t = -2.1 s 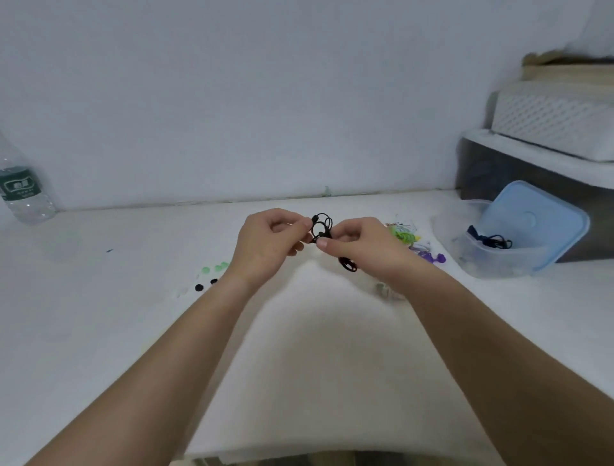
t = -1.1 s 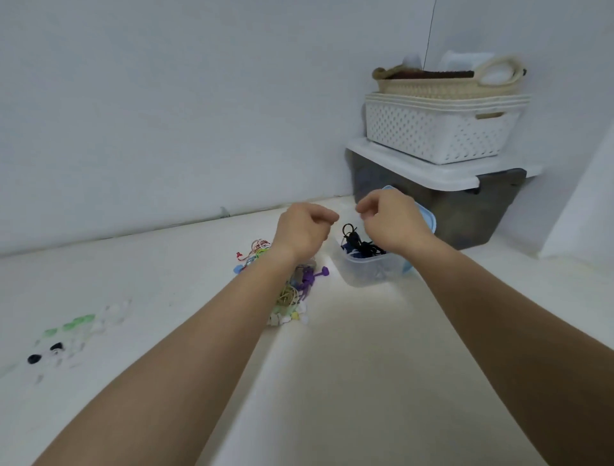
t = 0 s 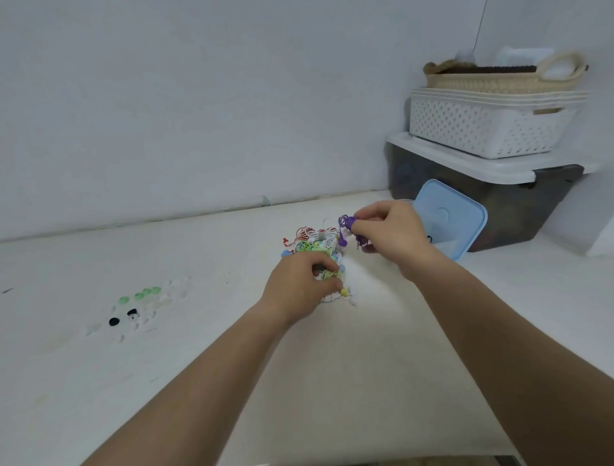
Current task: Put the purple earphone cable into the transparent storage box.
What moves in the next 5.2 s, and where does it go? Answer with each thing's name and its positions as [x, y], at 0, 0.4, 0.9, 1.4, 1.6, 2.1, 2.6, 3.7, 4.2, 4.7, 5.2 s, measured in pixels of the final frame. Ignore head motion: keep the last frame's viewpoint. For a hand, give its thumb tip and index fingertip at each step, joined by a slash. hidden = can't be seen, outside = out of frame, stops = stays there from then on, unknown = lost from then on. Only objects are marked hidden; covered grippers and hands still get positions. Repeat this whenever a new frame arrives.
purple earphone cable: [349, 227] [330, 196] [253, 231] [242, 293] [251, 302] [238, 295] [234, 292] [233, 291] [232, 292] [233, 294] [232, 298]
translucent white ear tip: hidden hidden hidden hidden hidden hidden hidden hidden [197, 260] [200, 260] [199, 277]
left hand: [341, 282]/[338, 272] [325, 272]/[331, 265] [239, 250]/[243, 245] [210, 287]/[201, 282] [221, 287]/[218, 282] [169, 271]/[171, 266] [176, 291]/[176, 289] [192, 266]/[193, 253] [196, 266]/[195, 255] [195, 266]/[199, 256] [198, 284]/[196, 271]
right hand: [352, 227]/[354, 222] [335, 200]/[334, 195] [258, 235]/[255, 232] [244, 292]/[242, 281] [243, 288]/[243, 274] [211, 258]/[205, 253] [215, 259]/[205, 254] [212, 260]/[207, 252] [209, 258]/[205, 251] [211, 258]/[208, 253] [211, 275]/[201, 270]

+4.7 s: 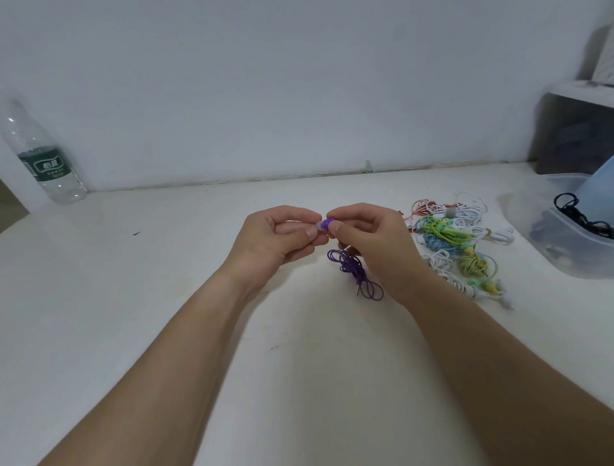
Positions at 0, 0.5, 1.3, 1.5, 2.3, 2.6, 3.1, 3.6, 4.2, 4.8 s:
purple earphone cable: [353, 268] [354, 274] [354, 274] [355, 275] [355, 259] [355, 258] [362, 258] [326, 269] stops
translucent white ear tip: [320, 226] [321, 245] [321, 242] [321, 241] [347, 204] [347, 198] [353, 205] hidden hidden hidden
left hand: [314, 232]/[320, 220] [318, 252]/[318, 237] [318, 251]/[317, 236] [321, 248]/[317, 235] [322, 252]/[340, 235] [341, 275]/[350, 249] [332, 261]/[321, 247] [318, 240]/[316, 232] [266, 237]/[276, 240] [299, 229]/[299, 221]
right hand: [331, 225]/[329, 219] [332, 244]/[322, 237] [330, 242]/[322, 235] [331, 241]/[321, 234] [349, 209]/[339, 206] [351, 205]/[341, 202] [354, 208]/[359, 205] [331, 227]/[317, 224] [327, 229]/[321, 228] [325, 235]/[324, 225]

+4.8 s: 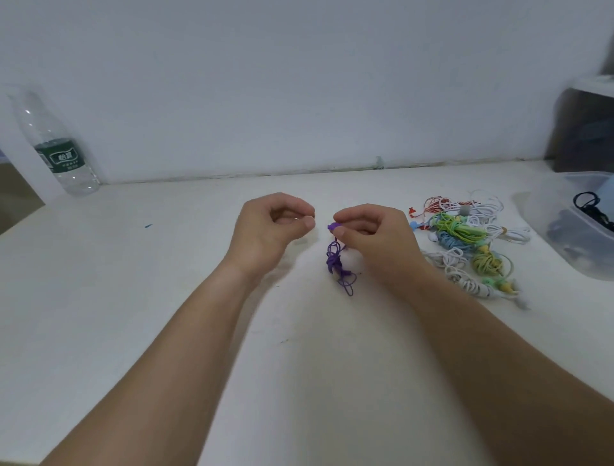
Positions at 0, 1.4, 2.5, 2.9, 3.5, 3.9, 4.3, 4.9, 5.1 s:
purple earphone cable: [336, 262] [338, 258] [338, 259] [339, 258] [343, 258] [336, 258] [330, 261] [375, 244] [480, 188]
left hand: [311, 224]/[311, 216] [324, 232]/[325, 221] [328, 229]/[325, 220] [327, 229]/[325, 220] [328, 228]/[327, 218] [330, 223]/[333, 211] [328, 231]/[341, 222] [381, 229]/[374, 221] [481, 183]/[471, 174]
right hand: [336, 231]/[336, 220] [339, 222]/[335, 217] [337, 223]/[337, 217] [337, 220]/[335, 218] [337, 219]/[335, 216] [336, 219]/[337, 216] [328, 273]/[332, 242] [380, 256]/[391, 233] [493, 201]/[501, 179]

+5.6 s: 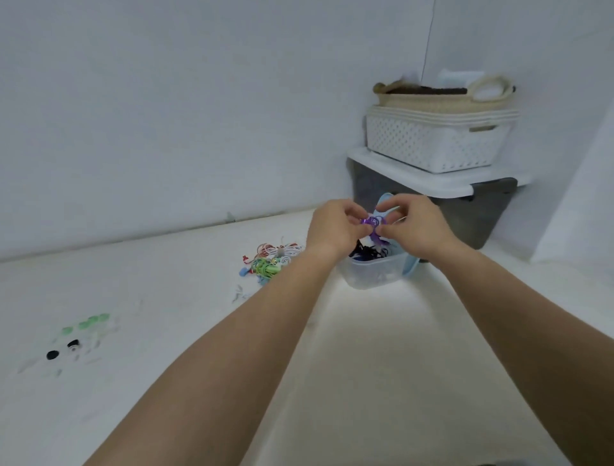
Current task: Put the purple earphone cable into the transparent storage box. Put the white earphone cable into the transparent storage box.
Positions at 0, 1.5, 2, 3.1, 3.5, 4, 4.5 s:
purple earphone cable: [374, 228] [377, 248] stops
white earphone cable: hidden [282, 221] [237, 213] [172, 324] [186, 317] [194, 305] [190, 314]
left hand: [372, 228]/[367, 218] [268, 276]/[264, 270] [224, 240]/[232, 238] [165, 311]/[166, 276] [175, 323]/[172, 285] [108, 302]/[121, 297] [114, 310]/[127, 304]
right hand: [376, 230]/[377, 212] [293, 212]/[289, 209] [240, 206]/[243, 201] [166, 308]/[166, 303] [177, 280]/[173, 282] [175, 263]/[171, 266] [173, 273]/[165, 274]

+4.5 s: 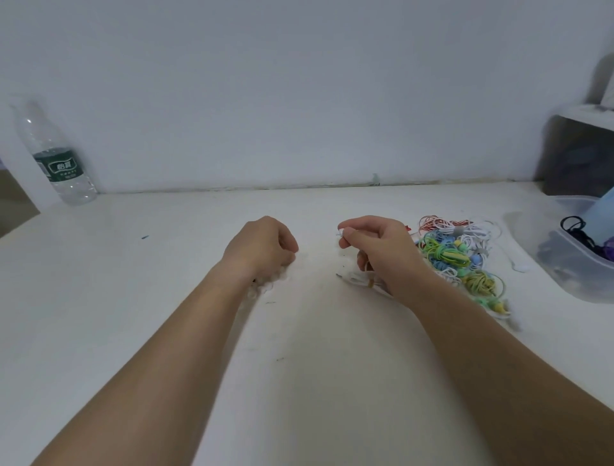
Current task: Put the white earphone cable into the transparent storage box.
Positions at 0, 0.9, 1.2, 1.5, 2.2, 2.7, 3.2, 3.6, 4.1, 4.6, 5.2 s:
white earphone cable: [365, 280] [357, 282] [358, 282] [356, 284] [355, 285] [355, 287] [355, 288] [352, 276] [357, 272] [378, 277] [351, 279]
translucent white ear tip: hidden [323, 232] [325, 233] [325, 242] [326, 243] [328, 242] [331, 236] [342, 215] [360, 210] hidden hidden
left hand: [284, 256]/[296, 253] [319, 238]/[320, 225] [317, 241]/[321, 228] [322, 249]/[325, 237] [324, 249]/[326, 239] [325, 249]/[329, 239] [322, 240]/[328, 236] [341, 258]/[357, 254] [346, 266]/[346, 252] [336, 246]/[330, 242] [327, 245]/[329, 235]
right hand: [347, 231]/[339, 230] [338, 231]/[333, 228] [339, 231]/[334, 228] [339, 239]/[331, 237] [337, 241]/[332, 238] [338, 240]/[332, 239] [339, 236]/[333, 235] [349, 218]/[337, 217] [362, 209]/[358, 216] [375, 233]/[374, 244] [335, 240]/[326, 235]

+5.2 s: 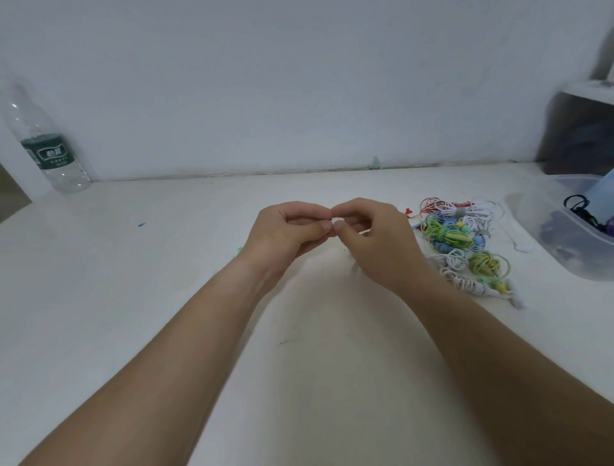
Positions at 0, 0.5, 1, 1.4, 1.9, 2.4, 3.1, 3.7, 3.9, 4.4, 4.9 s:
white earphone cable: [353, 261] [358, 252] [360, 253] [352, 251] [352, 253] [349, 256] [349, 257] [349, 257] [348, 257] [348, 258] [330, 259]
translucent white ear tip: hidden hidden [322, 216] [324, 209] [326, 212] [329, 224] [331, 224] [332, 223] [332, 223] [335, 219] hidden
left hand: [328, 227]/[331, 217] [305, 225]/[309, 225] [320, 223]/[321, 211] [321, 217]/[322, 203] [320, 220]/[323, 207] [325, 227]/[325, 216] [326, 228]/[326, 218] [327, 227]/[327, 216] [328, 227]/[328, 217] [330, 220]/[333, 212] [308, 233]/[329, 231]
right hand: [337, 223]/[327, 218] [351, 209]/[349, 206] [345, 214]/[344, 207] [343, 213]/[339, 204] [339, 213]/[337, 205] [340, 224]/[334, 217] [342, 226]/[337, 219] [342, 225]/[337, 218] [342, 225]/[338, 217] [343, 222]/[342, 216] [334, 267]/[334, 257]

